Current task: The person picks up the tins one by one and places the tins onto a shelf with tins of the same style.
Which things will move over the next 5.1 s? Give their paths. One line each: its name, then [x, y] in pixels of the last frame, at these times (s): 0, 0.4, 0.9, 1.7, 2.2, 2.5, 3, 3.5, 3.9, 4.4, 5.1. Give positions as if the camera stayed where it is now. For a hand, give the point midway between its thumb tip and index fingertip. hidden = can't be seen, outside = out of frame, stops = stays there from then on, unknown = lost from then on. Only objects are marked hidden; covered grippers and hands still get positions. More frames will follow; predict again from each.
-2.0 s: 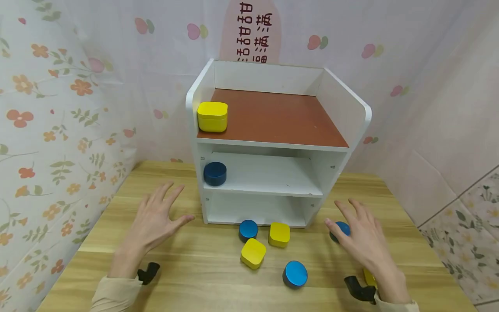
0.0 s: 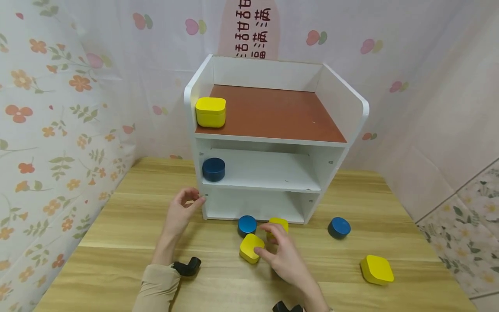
yellow square tin: [251, 249] [251, 248] [250, 247] [251, 243] [250, 236] [251, 227] [256, 204] [263, 153] [259, 121] [253, 113] [254, 116]
right hand: [259, 240] [251, 244] [248, 246] [250, 244] [249, 237] [248, 227] [253, 204] [261, 152] [257, 118] [252, 110] [251, 112]

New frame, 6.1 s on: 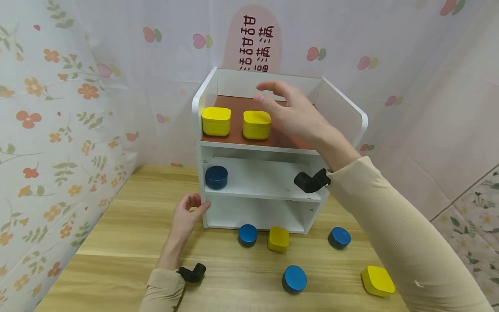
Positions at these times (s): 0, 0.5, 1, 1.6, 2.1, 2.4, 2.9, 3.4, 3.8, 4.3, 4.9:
yellow square tin: [278, 239] [278, 239] [278, 239] [278, 239] [278, 239] [278, 239] [281, 238] [280, 239] [280, 240] [284, 236] [288, 232]
right hand: [257, 92] [279, 115] [316, 162] [311, 206] [288, 227] [284, 230] [282, 236] [280, 240] [281, 242] [283, 237] [286, 233]

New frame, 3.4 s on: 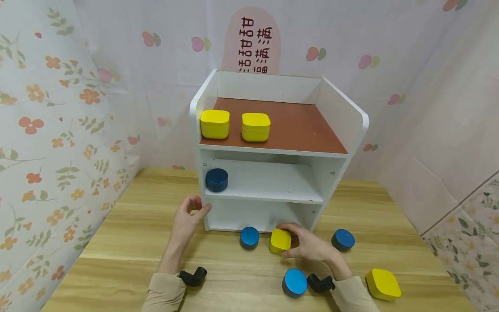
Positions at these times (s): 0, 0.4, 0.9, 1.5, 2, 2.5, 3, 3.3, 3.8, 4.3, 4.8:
yellow square tin: [280, 242] [280, 242] [283, 239] [286, 234] [289, 231] [293, 226] [302, 210] [309, 189] [311, 145] [295, 130] [296, 130]
right hand: [282, 242] [283, 244] [284, 239] [287, 235] [290, 231] [292, 227] [301, 212] [307, 191] [308, 146] [292, 129] [292, 127]

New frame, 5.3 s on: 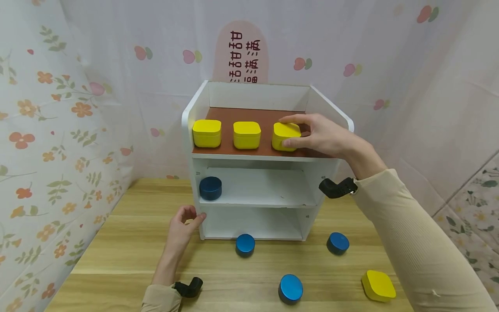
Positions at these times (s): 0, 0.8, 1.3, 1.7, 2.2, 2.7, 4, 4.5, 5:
yellow square tin: [378, 286] [378, 286] [378, 286] [378, 286] [378, 286] [378, 286] [378, 283] [378, 282] [375, 274]
right hand: [285, 133] [289, 114] [319, 126] [362, 147] [387, 177] [389, 215] [376, 280] [379, 285] [372, 273]

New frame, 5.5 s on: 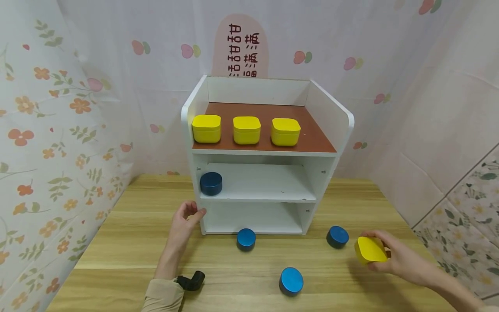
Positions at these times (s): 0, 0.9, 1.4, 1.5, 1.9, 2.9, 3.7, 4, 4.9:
yellow square tin: [370, 250] [359, 209] [348, 174] [346, 167] [332, 148] [321, 124] [320, 132] stops
right hand: [367, 251] [356, 211] [343, 180] [342, 172] [330, 152] [318, 127] [317, 130] [314, 129] [309, 107]

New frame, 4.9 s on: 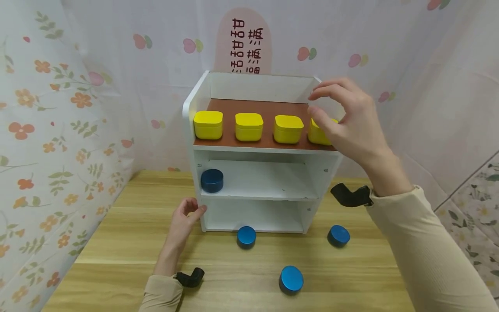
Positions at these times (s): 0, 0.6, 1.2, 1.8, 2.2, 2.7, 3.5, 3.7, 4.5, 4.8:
blue round tin: [291, 280] [291, 280] [291, 280] [291, 280] [291, 280] [290, 278] [280, 253] [275, 241] [255, 192] [247, 182]
right hand: [313, 104] [300, 158] [306, 216] [292, 257] [292, 272] [290, 279] [279, 255] [276, 243] [255, 193] [247, 183]

